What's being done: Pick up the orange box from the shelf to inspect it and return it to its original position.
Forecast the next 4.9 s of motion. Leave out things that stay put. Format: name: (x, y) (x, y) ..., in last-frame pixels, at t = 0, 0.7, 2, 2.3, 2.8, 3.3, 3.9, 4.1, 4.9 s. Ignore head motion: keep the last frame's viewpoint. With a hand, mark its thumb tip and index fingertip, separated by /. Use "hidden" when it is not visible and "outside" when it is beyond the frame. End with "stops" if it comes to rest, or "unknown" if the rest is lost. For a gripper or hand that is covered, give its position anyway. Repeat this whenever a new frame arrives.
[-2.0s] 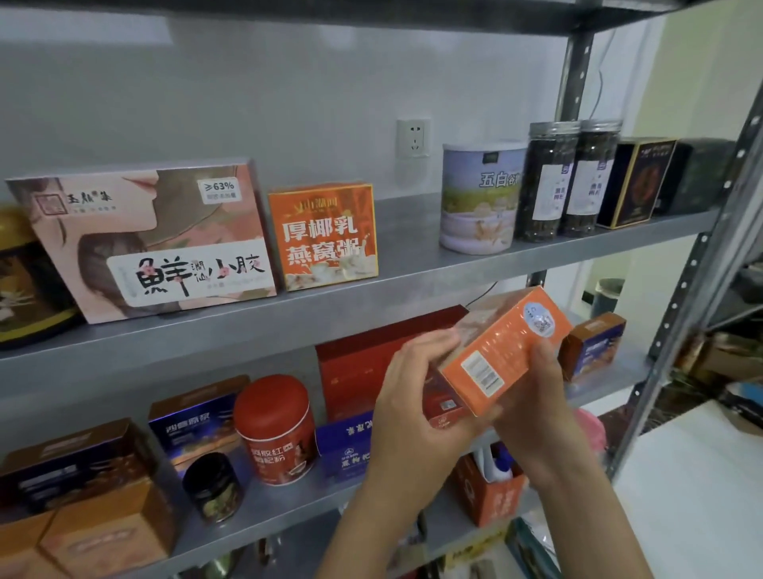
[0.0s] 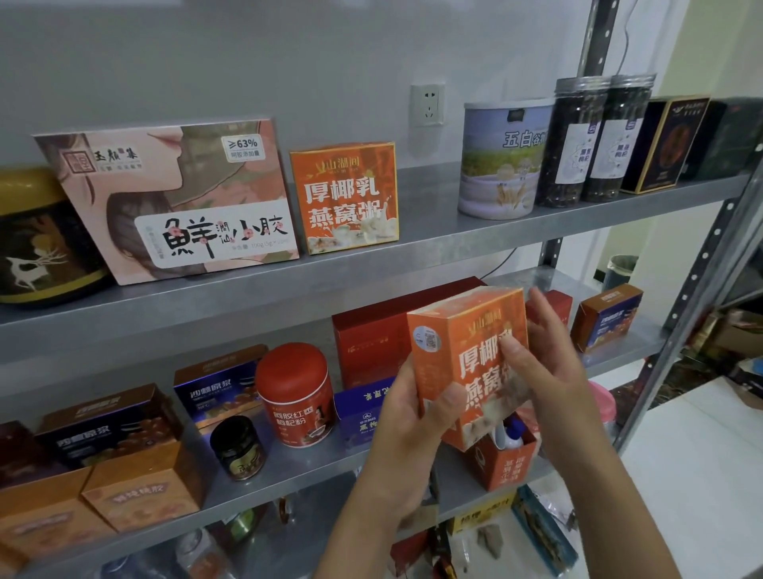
orange porridge box: (471, 364) (474, 359) (464, 379) (455, 368) (463, 354) (471, 330) (463, 349) (461, 340) (483, 320)
left hand: (486, 392)/(459, 338) (449, 361)/(437, 334) (465, 395)/(444, 335) (459, 378)/(437, 319) (459, 363)/(454, 299) (427, 323)/(400, 282) (437, 342)/(412, 314) (424, 325)/(413, 299) (443, 332)/(430, 286)
right hand: (503, 336)/(515, 284) (510, 373)/(502, 317) (508, 387)/(497, 320) (481, 423)/(494, 358) (474, 398)/(488, 329) (478, 369)/(492, 322) (496, 385)/(527, 314) (531, 329)/(511, 330) (499, 352)/(504, 299)

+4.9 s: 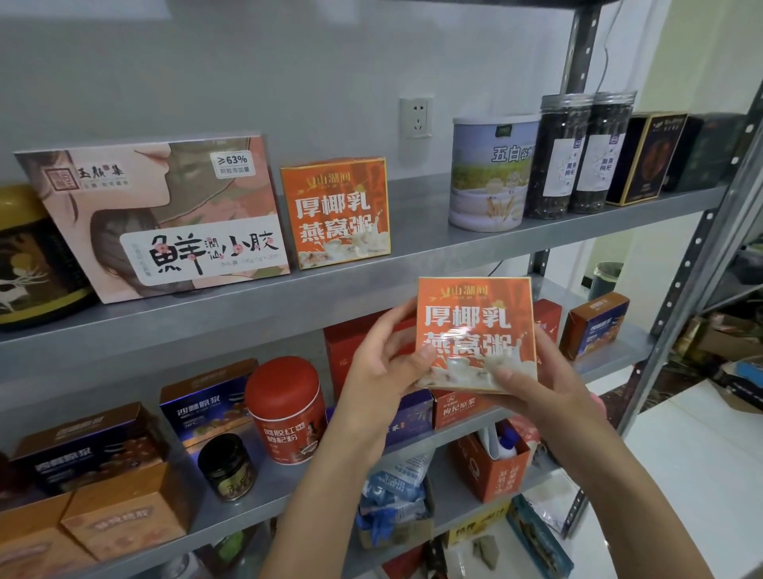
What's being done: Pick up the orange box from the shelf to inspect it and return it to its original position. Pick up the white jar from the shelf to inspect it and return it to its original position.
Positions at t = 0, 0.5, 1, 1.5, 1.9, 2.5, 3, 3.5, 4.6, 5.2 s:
orange porridge box: (476, 334) (452, 308) (479, 296) (478, 231) (441, 201) (431, 197) stops
white and lavender cereal can: (492, 173) (492, 173) (492, 173) (492, 173) (492, 173) (492, 173) (492, 173) (492, 173) (564, 175) (534, 218)
left hand: (437, 346)/(422, 300) (512, 353)/(460, 276) (503, 322)/(473, 262) (353, 200)/(350, 143) (330, 217)/(338, 172) (333, 220)/(342, 169) (349, 220)/(347, 176) (438, 173)/(412, 107) (426, 197)/(404, 156) (477, 182)/(480, 182)
right hand: (493, 367)/(496, 312) (453, 404)/(473, 312) (448, 369)/(531, 233) (435, 263)/(512, 169) (398, 228)/(461, 146) (389, 214)/(465, 163) (390, 215)/(457, 166) (521, 122)/(524, 88) (549, 181)/(632, 169) (573, 184)/(598, 142)

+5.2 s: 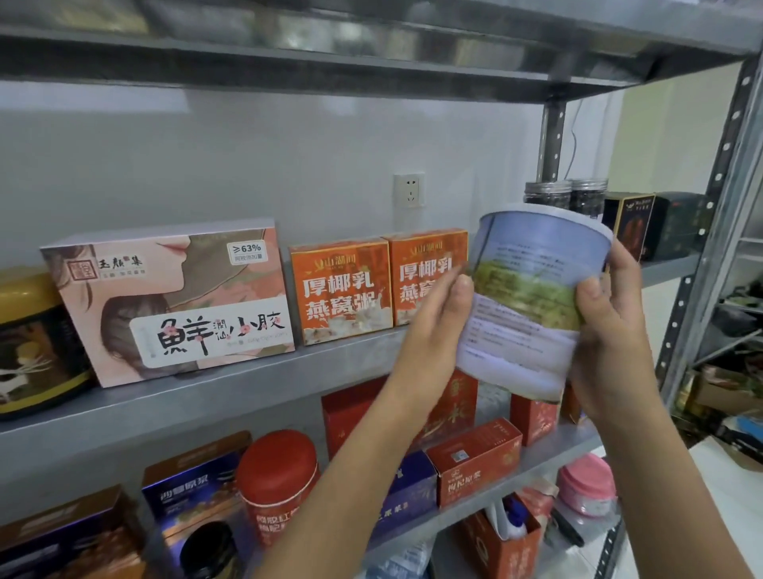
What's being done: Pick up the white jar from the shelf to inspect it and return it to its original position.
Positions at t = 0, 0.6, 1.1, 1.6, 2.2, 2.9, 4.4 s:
white and lavender cereal can: (532, 301) (540, 369) (567, 432) (577, 457) (561, 454) (556, 462) (584, 478)
left hand: (479, 274)/(478, 265) (476, 339)/(522, 347) (489, 384)/(571, 420) (494, 390)/(484, 360) (503, 410)/(534, 424) (518, 420)/(530, 420) (508, 424)/(540, 439)
right hand: (567, 274)/(583, 233) (589, 324)/(530, 315) (580, 361)/(558, 378) (582, 390)/(556, 393) (589, 361)/(563, 345) (563, 376)/(547, 357) (576, 384)/(567, 393)

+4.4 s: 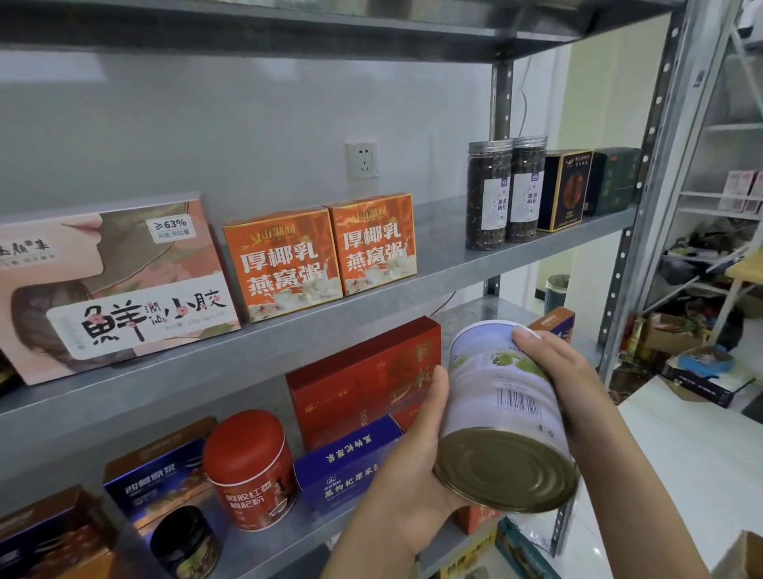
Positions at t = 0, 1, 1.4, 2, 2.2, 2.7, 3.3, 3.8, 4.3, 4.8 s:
white and lavender cereal can: (503, 414) (520, 396) (544, 334) (570, 258) (567, 266) (574, 265) (538, 213) (470, 211) (454, 211) (452, 210)
left hand: (452, 377)/(484, 388) (502, 397)/(503, 370) (497, 344)/(527, 346) (560, 262)/(554, 275) (528, 246)/(537, 257) (581, 263)/(538, 259) (426, 144)/(412, 132) (388, 202)/(356, 208) stops
right hand: (512, 334)/(506, 344) (536, 309)/(523, 319) (583, 287)/(521, 295) (619, 225)/(549, 243) (601, 226)/(544, 255) (632, 250)/(554, 205) (528, 258)/(595, 142) (447, 242)/(505, 148) (435, 241)/(482, 144) (450, 186)/(446, 166)

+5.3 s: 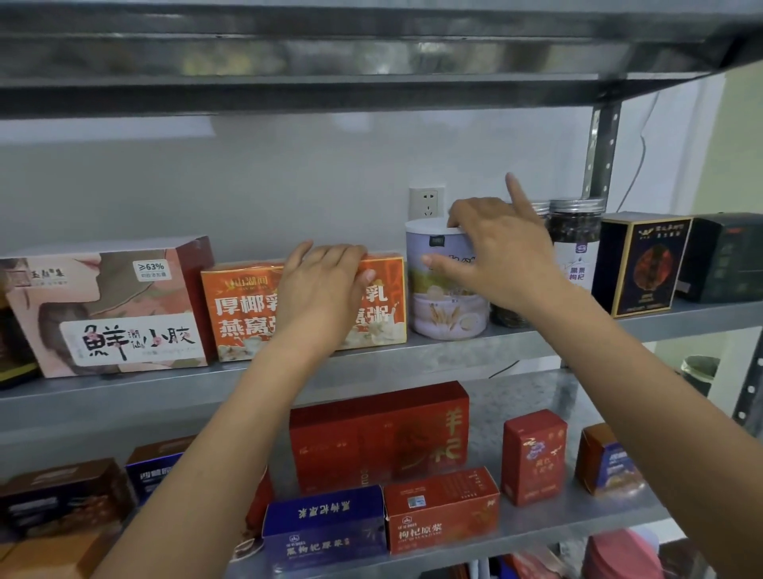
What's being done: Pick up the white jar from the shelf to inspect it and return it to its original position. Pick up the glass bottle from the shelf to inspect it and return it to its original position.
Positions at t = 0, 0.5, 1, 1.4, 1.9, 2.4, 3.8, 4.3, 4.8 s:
clear bottle of dark berries: (525, 265) (525, 265) (525, 265) (536, 262) (637, 251) (637, 330) (546, 356) (550, 346) (531, 345)
left hand: (366, 264)/(358, 245) (370, 262)/(363, 241) (454, 255)/(439, 178) (463, 258)/(458, 219) (560, 211)/(576, 234) (578, 283)/(691, 322) (539, 319)/(549, 334) (527, 319)/(594, 340) (541, 341)/(548, 330)
right hand: (428, 250)/(454, 225) (431, 251)/(431, 217) (510, 197)/(516, 180) (508, 218)/(519, 196) (583, 170)/(598, 177) (591, 228)/(546, 256) (502, 270)/(509, 279) (515, 259)/(502, 269) (513, 274)/(492, 273)

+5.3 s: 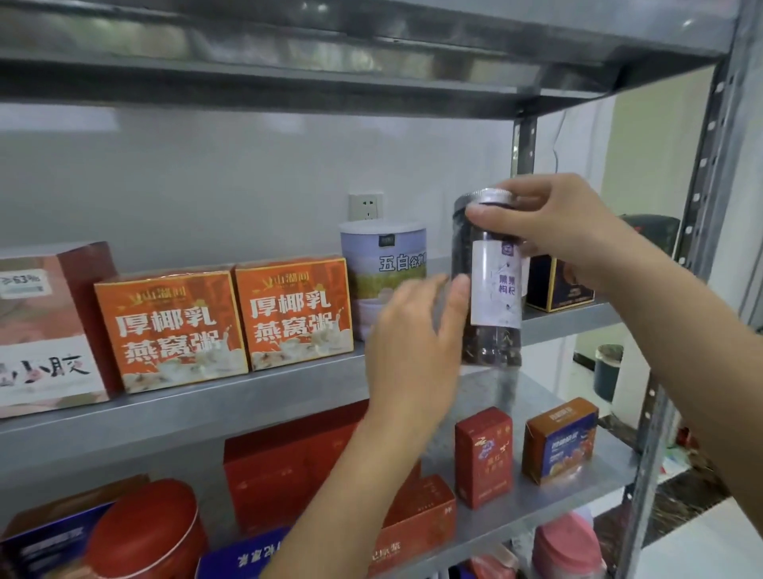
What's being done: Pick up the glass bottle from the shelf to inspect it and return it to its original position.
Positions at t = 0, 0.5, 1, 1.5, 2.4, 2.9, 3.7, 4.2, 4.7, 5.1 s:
clear bottle of dark berries: (488, 278) (454, 265) stops
clear bottle of dark berries: (515, 224) (515, 224) (515, 224) (525, 256) (610, 346) (592, 347) (610, 361) (582, 354) (559, 323) (547, 292)
left hand: (465, 273)/(460, 278) (400, 248)/(389, 217) (402, 245)/(387, 216) (404, 211)/(388, 176) (586, 329)/(691, 367) (558, 329)/(655, 381) (593, 326)/(709, 381) (559, 339)/(657, 364) (559, 328)/(590, 352) (528, 313)/(509, 312)
right hand: (465, 210)/(470, 208) (427, 218)/(447, 196) (500, 178)/(506, 159) (514, 216)/(547, 183) (554, 256)/(544, 281) (564, 237)/(546, 264) (590, 241)/(552, 269) (590, 252)/(550, 281) (555, 260)/(513, 286) (544, 292)/(530, 268)

